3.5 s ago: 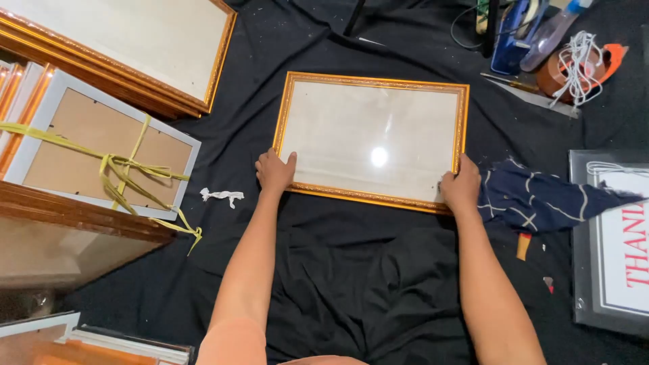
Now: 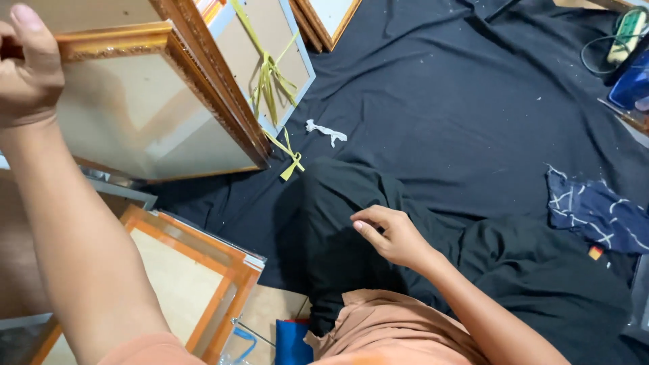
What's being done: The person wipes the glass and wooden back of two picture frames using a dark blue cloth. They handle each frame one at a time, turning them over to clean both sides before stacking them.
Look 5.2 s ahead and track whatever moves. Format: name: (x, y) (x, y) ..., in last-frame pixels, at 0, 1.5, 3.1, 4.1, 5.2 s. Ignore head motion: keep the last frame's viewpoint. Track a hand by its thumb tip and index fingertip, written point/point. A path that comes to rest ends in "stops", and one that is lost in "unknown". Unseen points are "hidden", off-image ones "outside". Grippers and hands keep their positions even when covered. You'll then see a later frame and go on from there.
gold picture frame: hidden (133, 101) (222, 152) stops
gold picture frame: (331, 15) (331, 15) outside hidden (437, 133)
right hand: (357, 225)/(351, 220) (432, 170)/(461, 164) (412, 173)/(474, 156) (416, 173)/(475, 155) (539, 190)/(535, 183)

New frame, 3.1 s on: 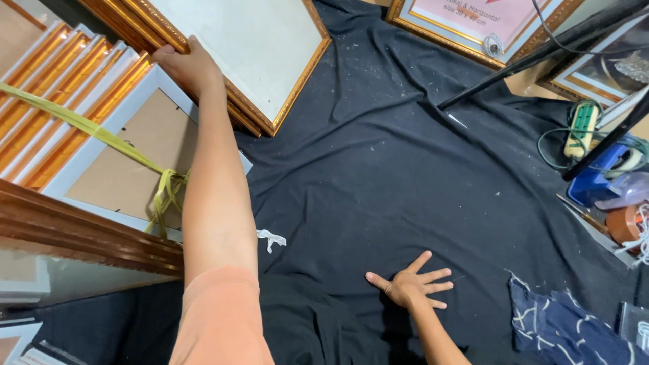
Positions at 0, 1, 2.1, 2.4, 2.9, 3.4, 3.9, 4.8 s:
gold picture frame: (246, 49) hidden (405, 236) (414, 240) (418, 232) (426, 232) (427, 229) (420, 229)
dark blue checked cloth: (563, 330) (563, 330) (563, 330) (563, 330) (563, 330) (577, 324) (579, 324) outside
right hand: (363, 276)/(432, 256) (367, 279)/(433, 255) (502, 307)/(498, 292) (499, 302)/(497, 289) (502, 293)/(500, 280) (528, 307)/(524, 300) (533, 315)/(533, 301) outside

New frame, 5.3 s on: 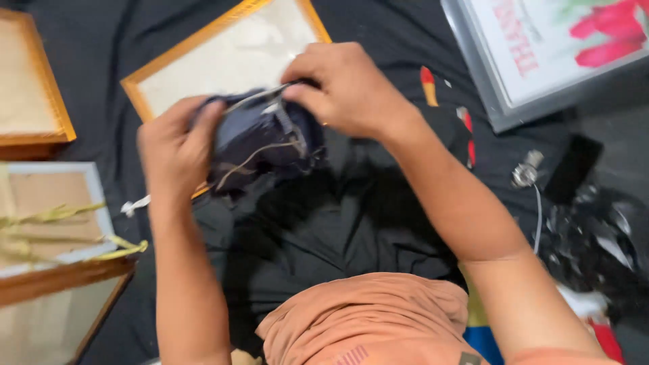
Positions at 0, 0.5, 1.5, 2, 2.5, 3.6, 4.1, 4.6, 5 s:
dark blue checked cloth: (264, 140) (215, 33) (276, 67) (276, 67) (277, 66) (318, 48) (297, 78) (230, 127) (334, 58)
left hand: (213, 103)/(215, 104) (122, 53)/(136, 60) (119, 216)/(120, 220) (43, 322)/(105, 290) (175, 173)/(167, 177) (192, 138)/(179, 136) (182, 130)/(168, 116) (183, 130)/(167, 115) (185, 126)/(167, 111)

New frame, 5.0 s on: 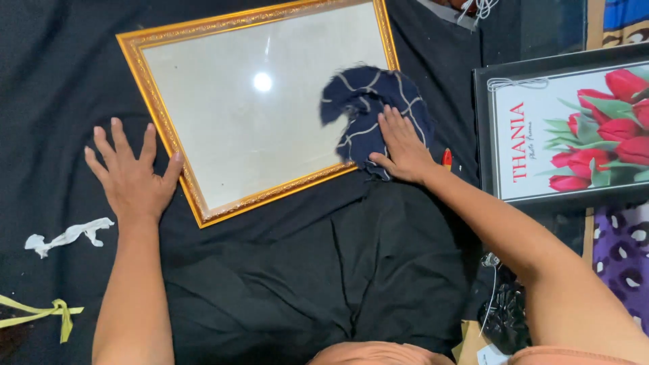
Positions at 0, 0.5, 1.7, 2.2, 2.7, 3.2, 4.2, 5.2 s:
dark blue checked cloth: (375, 117) (378, 87) (293, 149) (227, 156) (196, 63) (378, 62) (364, 105) (365, 59)
left hand: (177, 153)/(150, 123) (184, 154)/(151, 115) (171, 156)/(145, 123) (153, 153)/(149, 127) (177, 158)/(145, 122) (181, 155)/(147, 122) (183, 153)/(150, 125) (171, 151)/(148, 126)
right hand: (370, 156)/(377, 115) (360, 72)/(386, 36) (265, 201)/(250, 156) (172, 168)/(173, 129) (162, 63)/(141, 30) (349, 76)/(370, 45) (330, 144)/(348, 110) (360, 89)/(367, 57)

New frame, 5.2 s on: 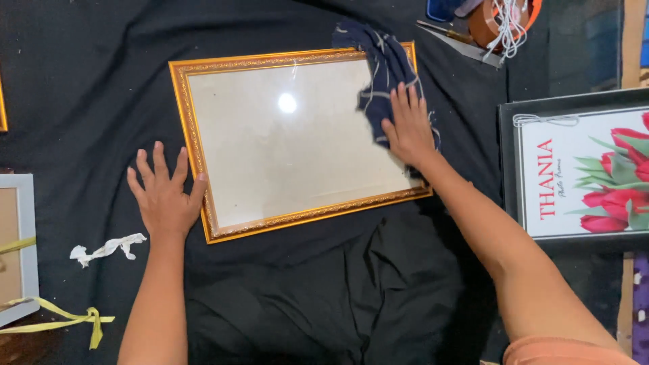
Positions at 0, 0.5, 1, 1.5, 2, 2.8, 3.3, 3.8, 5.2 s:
gold picture frame: (302, 140) (302, 140) (318, 139) (354, 147) (444, 275) (394, 242) (373, 178) (368, 157) outside
dark blue checked cloth: (390, 91) (401, 155) (408, 146) (416, 148) (576, 186) (485, 157) (435, 127) (424, 117) (609, 113)
left hand: (203, 172)/(185, 149) (204, 175)/(183, 155) (220, 177)/(194, 178) (211, 179)/(214, 190) (56, 237)/(87, 241) (216, 220)/(204, 190) (236, 172)/(221, 170) (219, 171)/(199, 156) (209, 174)/(174, 161)
right hand: (384, 120)/(392, 90) (391, 183)/(409, 156) (406, 150)/(427, 138) (447, 132)/(437, 133) (598, 179)/(563, 147) (495, 150)/(503, 117) (429, 126)/(450, 97) (419, 116)/(443, 92) (639, 89)/outside

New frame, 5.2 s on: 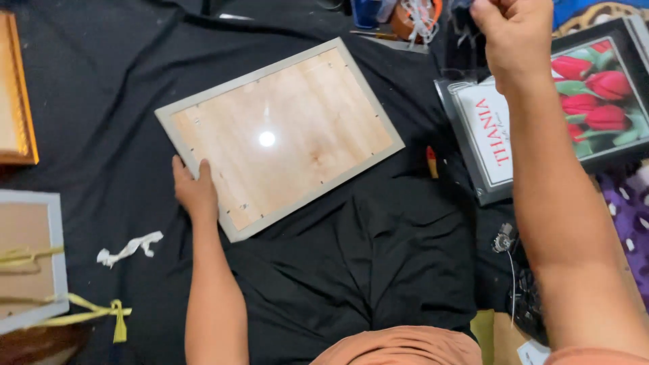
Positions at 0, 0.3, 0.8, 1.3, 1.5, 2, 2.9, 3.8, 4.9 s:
dark blue checked cloth: (464, 25) (335, 102) (282, 139) (281, 127) (290, 156) (302, 140) (308, 137) (294, 100) (236, 188)
left hand: (203, 162)/(173, 158) (244, 162)/(190, 147) (211, 104)/(220, 96) (269, 182)/(270, 174) (266, 203)/(259, 193) (211, 170)/(181, 150) (207, 169)/(179, 148) (202, 169)/(182, 147) (204, 168)/(170, 150)
right hand: (475, 4)/(480, 6) (357, 58)/(349, 60) (311, 57)/(309, 57) (346, 132)/(340, 133) (341, 179)/(336, 171) (322, 173)/(307, 139) (295, 133)/(303, 102) (287, 94)/(291, 65) (250, 226)/(226, 205)

